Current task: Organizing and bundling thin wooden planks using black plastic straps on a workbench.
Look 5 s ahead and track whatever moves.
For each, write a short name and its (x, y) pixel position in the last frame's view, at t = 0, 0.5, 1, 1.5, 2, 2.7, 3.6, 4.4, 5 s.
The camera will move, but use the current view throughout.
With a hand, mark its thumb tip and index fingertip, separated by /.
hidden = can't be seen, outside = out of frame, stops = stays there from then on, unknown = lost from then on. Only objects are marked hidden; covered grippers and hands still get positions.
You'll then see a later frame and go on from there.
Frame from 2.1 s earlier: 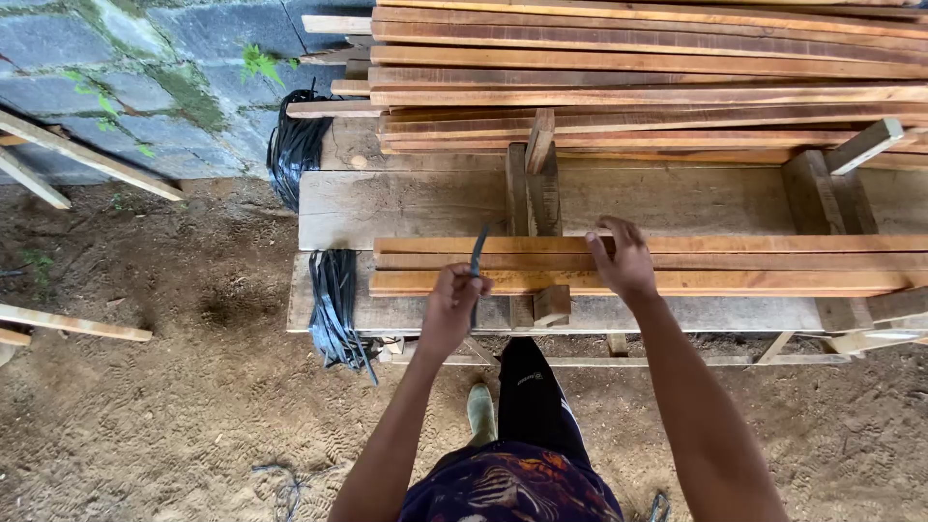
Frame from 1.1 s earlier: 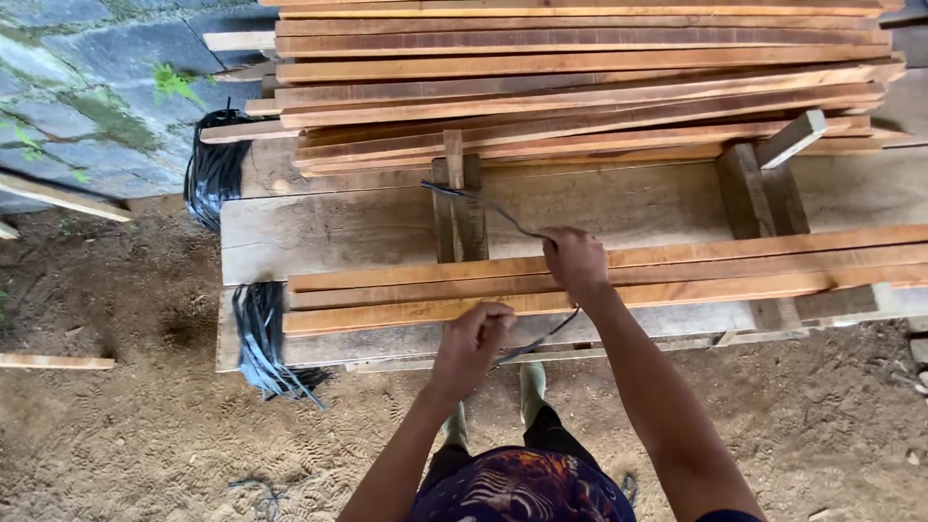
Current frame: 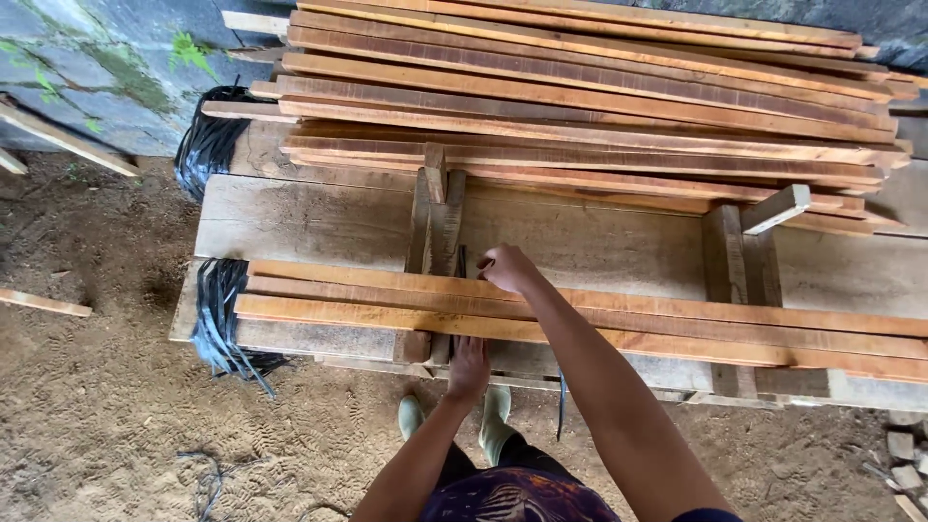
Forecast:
black plastic strap: (464, 276) (480, 320) (483, 319) (478, 324) (479, 300) (477, 277) (481, 275) (486, 271) (474, 292)
left hand: (484, 349)/(482, 326) (480, 371)/(493, 366) (464, 398)/(481, 384) (465, 393)/(476, 387) (469, 304)/(477, 292) (479, 230)/(473, 245) (490, 248)/(483, 246) (499, 262)/(487, 253) (480, 261)/(480, 279)
right hand: (486, 277)/(481, 274) (469, 283)/(467, 280) (488, 365)/(476, 357) (488, 370)/(467, 369) (484, 299)/(476, 306) (488, 233)/(481, 235) (497, 240)/(494, 228) (504, 224)/(499, 224) (498, 276)/(489, 275)

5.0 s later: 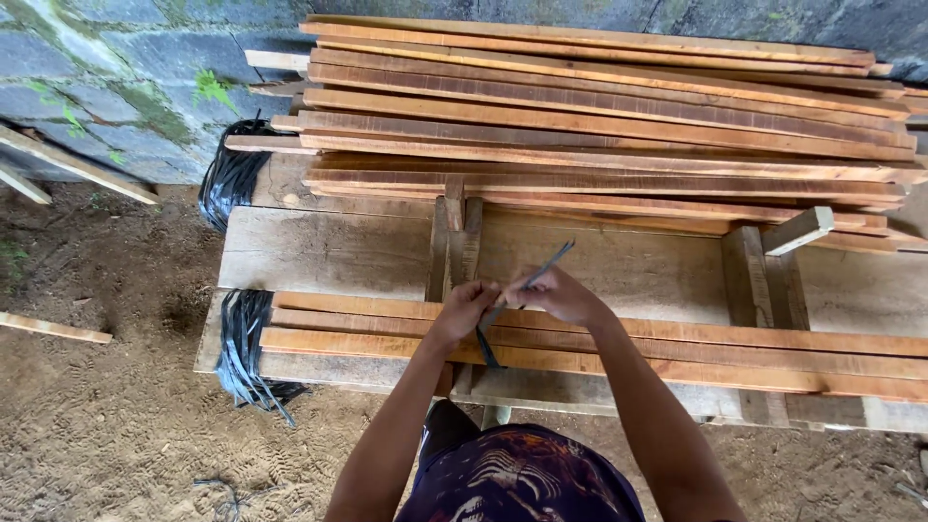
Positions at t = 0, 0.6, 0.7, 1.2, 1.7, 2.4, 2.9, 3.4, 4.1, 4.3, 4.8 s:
left hand: (495, 284)/(495, 302) (489, 280)/(499, 290) (486, 273)/(489, 280) (453, 291)/(456, 298) (459, 278)/(468, 282) (477, 301)/(488, 299) (481, 316)/(483, 325) (460, 324)/(466, 295) (490, 291)/(504, 311) (486, 306)/(497, 309) (482, 308)/(493, 336)
right hand: (515, 301)/(506, 300) (504, 291)/(503, 278) (503, 289)/(504, 276) (522, 294)/(522, 292) (507, 262)/(506, 266) (522, 234)/(520, 246) (484, 239)/(491, 269) (500, 246)/(494, 266) (515, 250)/(512, 261) (512, 246)/(515, 258) (475, 255)/(489, 275)

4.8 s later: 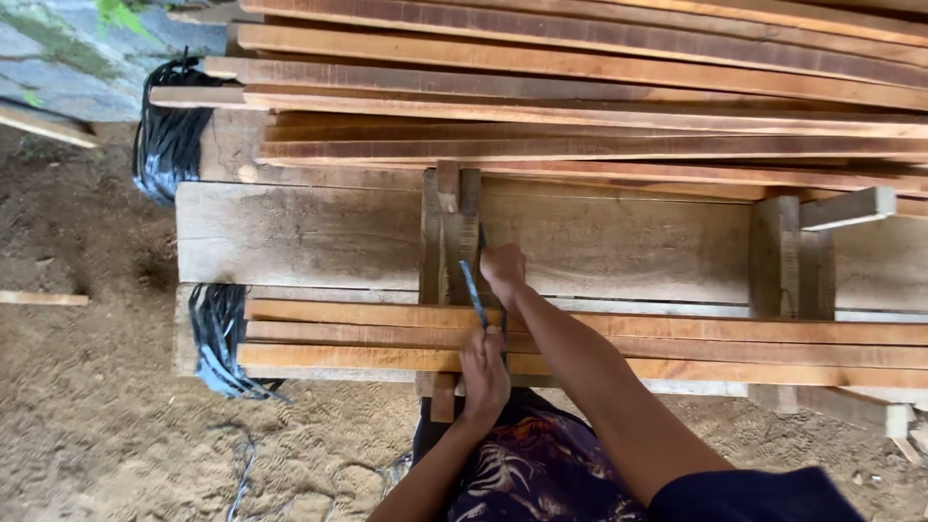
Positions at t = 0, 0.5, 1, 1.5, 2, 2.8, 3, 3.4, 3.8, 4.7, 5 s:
black plastic strap: (502, 326) (488, 320) (496, 316) (504, 331) (497, 329) (490, 343) (482, 339) (477, 339) (482, 338) (493, 348) (491, 341)
left hand: (486, 326)/(500, 354) (467, 285)/(478, 286) (477, 284)/(480, 311) (479, 305)/(489, 334) (485, 301)/(487, 330) (470, 275)/(474, 302) (466, 269)/(473, 289) (478, 312)/(473, 306) (487, 298)/(492, 309) (503, 322)/(491, 314) (492, 316)/(486, 309)
right hand: (472, 244)/(489, 261) (496, 228)/(504, 240) (476, 234)/(492, 244) (487, 250)/(493, 264) (499, 242)/(496, 261) (502, 351)/(491, 324) (491, 348)/(487, 321) (490, 351)/(488, 322) (491, 350)/(484, 321) (471, 300)/(479, 279) (498, 333)/(503, 307)

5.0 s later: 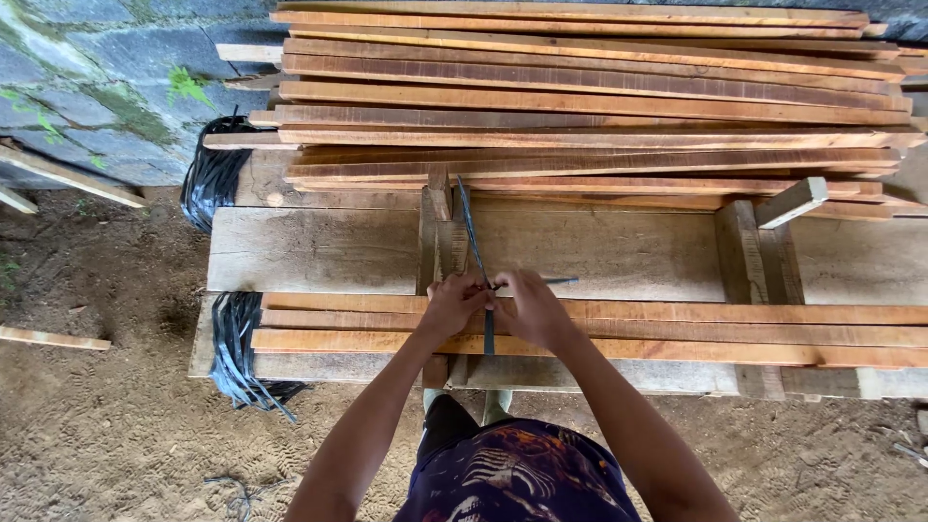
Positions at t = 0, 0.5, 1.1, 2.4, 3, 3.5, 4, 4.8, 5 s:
bundle of thin wooden planks: (592, 329) (592, 329) (592, 329) (592, 329) (592, 329) (592, 329) (592, 329) (610, 319) (612, 318)
left hand: (490, 291)/(484, 288) (496, 296)/(486, 294) (481, 303)/(460, 294) (484, 304)/(485, 300) (486, 314)/(473, 328) (494, 314)/(483, 333) (485, 313)/(467, 326) (410, 291)/(400, 294) (411, 291)/(400, 290)
right hand: (495, 301)/(498, 278) (497, 301)/(492, 290) (490, 306)/(491, 303) (490, 302)/(492, 303) (494, 270)/(501, 270) (487, 268)/(485, 252) (504, 263)/(513, 255) (537, 293)/(557, 301) (542, 288)/(555, 296)

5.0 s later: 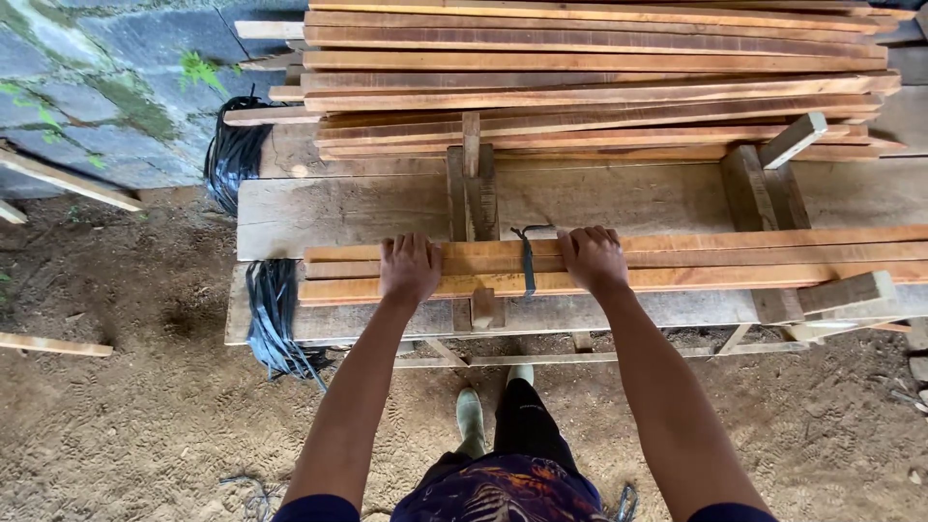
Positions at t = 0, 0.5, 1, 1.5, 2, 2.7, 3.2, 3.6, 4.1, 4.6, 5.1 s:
black plastic strap: hidden hidden hidden hidden hidden (221, 281) (358, 249) (557, 261) (631, 268) (688, 225) (721, 179)
left hand: (435, 249)/(424, 250) (433, 249)/(423, 246) (379, 237)/(387, 229) (271, 303)/(259, 307) (262, 300)/(252, 305) (194, 298)/(206, 292) (365, 271)/(367, 261) (576, 268)/(572, 264) (648, 264)/(644, 264) (685, 223)/(682, 223) (725, 240)/(708, 205)
right hand: (560, 237)/(573, 245) (567, 239)/(572, 243) (574, 233)/(577, 236) (572, 231)/(574, 236) (570, 231)/(574, 234) (571, 232)/(574, 235) (559, 242)/(565, 228) (579, 294)/(567, 296) (737, 249)/(731, 234) (738, 241)/(727, 226) (731, 182)/(730, 188)

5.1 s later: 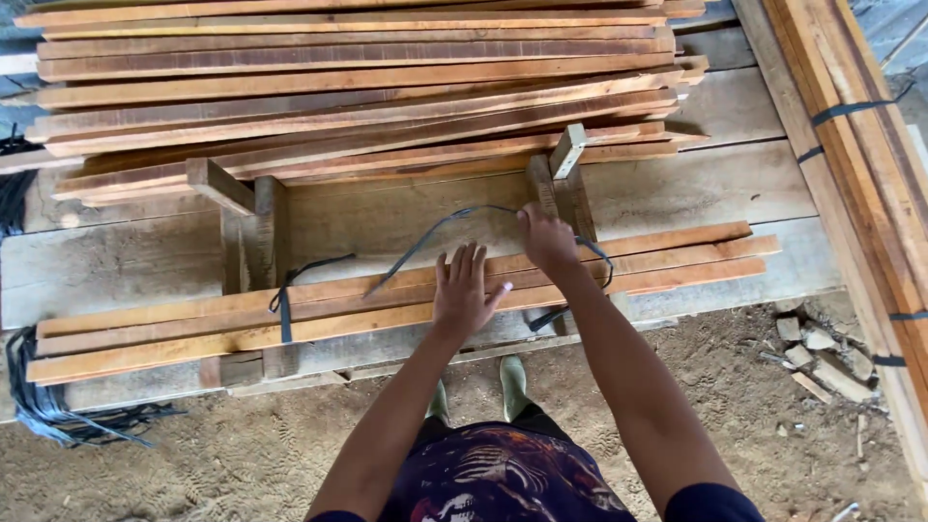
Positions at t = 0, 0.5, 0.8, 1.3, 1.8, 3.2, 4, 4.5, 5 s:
black plastic strap: (515, 212) (523, 229) (521, 237) (520, 251) (537, 251) (556, 285) (543, 251) (547, 259) (543, 248)
left hand: (506, 283)/(484, 249) (507, 314)/(492, 253) (488, 303)/(496, 253) (508, 332)/(508, 314) (529, 321)/(533, 307) (528, 338)/(549, 319) (542, 269)/(558, 255) (540, 233)/(540, 232) (540, 231)/(536, 234)
right hand: (521, 216)/(527, 219) (522, 227)/(528, 234) (526, 236)/(530, 239) (530, 239)/(534, 242) (530, 240)/(535, 245) (579, 310)/(569, 307) (561, 231)/(553, 243) (552, 208)/(560, 232) (561, 198)/(546, 214)

